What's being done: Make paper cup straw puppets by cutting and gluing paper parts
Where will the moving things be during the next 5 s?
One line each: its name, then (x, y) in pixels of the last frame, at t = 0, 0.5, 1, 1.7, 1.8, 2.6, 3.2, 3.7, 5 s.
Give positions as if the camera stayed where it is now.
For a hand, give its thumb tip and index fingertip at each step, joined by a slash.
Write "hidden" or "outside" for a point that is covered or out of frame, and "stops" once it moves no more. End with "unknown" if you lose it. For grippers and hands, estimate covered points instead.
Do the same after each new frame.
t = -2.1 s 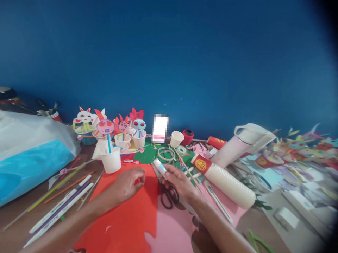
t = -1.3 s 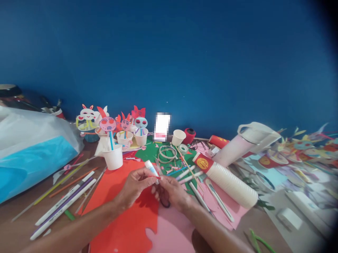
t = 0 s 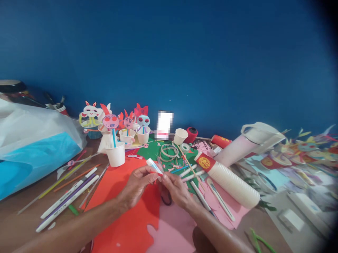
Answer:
white glue tube: (155, 167) (155, 167) (155, 168) (156, 168) (156, 168) (155, 169) (158, 167) (184, 157) (167, 178)
left hand: (158, 175)/(157, 177) (158, 175)/(157, 177) (158, 175)/(158, 177) (157, 174)/(157, 176) (157, 175)/(157, 176) (157, 174)/(158, 177) (159, 174)/(157, 177) (154, 168)/(151, 170) (154, 170)/(155, 170)
right hand: (163, 175)/(161, 187) (165, 175)/(163, 192) (167, 173)/(164, 188) (161, 178)/(164, 180) (162, 177)/(164, 183) (163, 177)/(160, 177) (163, 173)/(162, 167) (184, 157)/(183, 152) (165, 182)/(164, 176)

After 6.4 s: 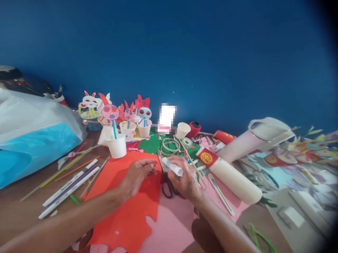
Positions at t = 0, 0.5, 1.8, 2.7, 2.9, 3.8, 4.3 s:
white glue tube: (173, 167) (166, 172) (169, 168) (171, 155) (169, 155) (155, 158) (155, 157)
left hand: (156, 165)/(158, 164) (159, 167)/(164, 164) (159, 168)/(163, 165) (161, 167)/(164, 167) (161, 168)/(165, 168) (157, 162)/(160, 160) (158, 163)/(161, 161)
right hand: (169, 170)/(168, 163) (164, 176)/(160, 168) (166, 171)/(163, 164) (173, 160)/(174, 155) unknown

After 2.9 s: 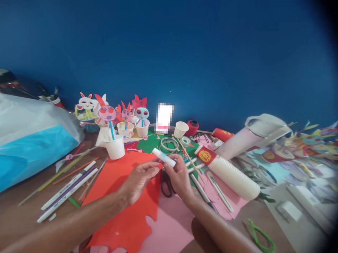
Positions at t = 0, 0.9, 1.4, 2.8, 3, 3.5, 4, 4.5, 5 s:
white glue tube: (167, 155) (153, 158) (153, 157) (154, 158) (154, 159) (155, 159) (153, 156) (153, 158) (147, 147)
small red paper ear: (161, 166) (156, 161) (157, 161) (156, 161) (157, 161) (158, 162) (156, 161) (157, 161) hidden
left hand: (160, 168)/(163, 167) (155, 162)/(158, 160) (156, 163)/(159, 160) (154, 162)/(158, 160) (155, 163)/(159, 161) (156, 163)/(160, 162) (155, 163)/(158, 161) (156, 162)/(158, 162) (148, 156)/(150, 155)

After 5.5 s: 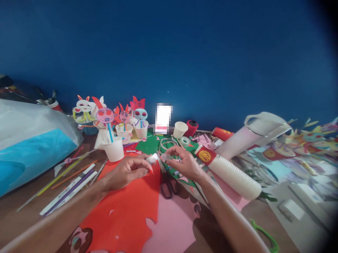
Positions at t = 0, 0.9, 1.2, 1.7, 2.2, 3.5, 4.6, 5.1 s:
small translucent glue cap: (163, 157) (165, 158) (169, 150) (164, 154) (161, 157) (162, 158) hidden hidden
left hand: (149, 170)/(152, 172) (149, 173)/(153, 176) (150, 173)/(153, 176) (153, 175)/(156, 178) (154, 175)/(155, 179) (151, 173)/(153, 172) (149, 166)/(152, 166) (148, 165)/(151, 165)
right hand: (167, 160)/(166, 155) (168, 162)/(165, 156) (173, 152)/(166, 147) (168, 154)/(166, 150) (166, 157)/(161, 153) (162, 161)/(162, 155) (194, 139)/(193, 134) (188, 141)/(189, 136)

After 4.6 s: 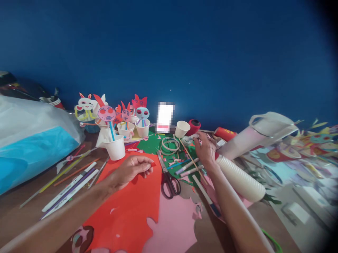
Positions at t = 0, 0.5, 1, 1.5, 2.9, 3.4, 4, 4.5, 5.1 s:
small red paper ear: (153, 164) (152, 164) (154, 161) (155, 163) (160, 176) (161, 177) (177, 155) (163, 168) (160, 166)
paper cup straw puppet with pink face: (115, 148) (115, 148) (115, 148) (115, 148) (115, 148) (118, 143) (153, 196) (165, 214) (166, 217)
left hand: (150, 165)/(153, 165) (150, 164)/(153, 164) (152, 163)/(153, 162) (152, 167)/(155, 164) (113, 142)/(114, 139) (116, 145)/(115, 146) (150, 188)/(146, 196) (162, 206)/(161, 213) (159, 191)/(161, 197)
right hand: (196, 139)/(196, 133) (190, 141)/(191, 135) (162, 163)/(158, 161) (165, 160)/(160, 159) (161, 174)/(162, 177) (161, 174)/(163, 176) (177, 152)/(179, 156) (165, 166)/(165, 166) (160, 165)/(162, 167)

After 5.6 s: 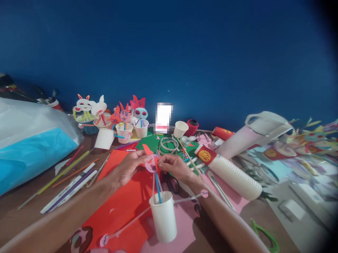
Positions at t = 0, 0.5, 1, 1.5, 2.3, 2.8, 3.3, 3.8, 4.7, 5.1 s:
small red paper ear: (157, 164) (162, 160) (165, 150) (167, 149) (166, 150) (166, 151) (166, 152) stops
left hand: (152, 156)/(153, 156) (155, 159)/(155, 160) (158, 157)/(157, 160) (163, 156)/(163, 160) (165, 158)/(164, 162) (165, 158)/(164, 161) (166, 159)/(165, 159) (164, 157)/(164, 157) stops
right hand: (158, 164)/(160, 166) (164, 158)/(165, 160) (168, 148)/(168, 152) (169, 148)/(169, 152) (168, 149)/(169, 153) (168, 150)/(170, 154) (168, 150)/(169, 154) (167, 152)/(167, 156) (164, 157)/(167, 160) (163, 158)/(166, 161)

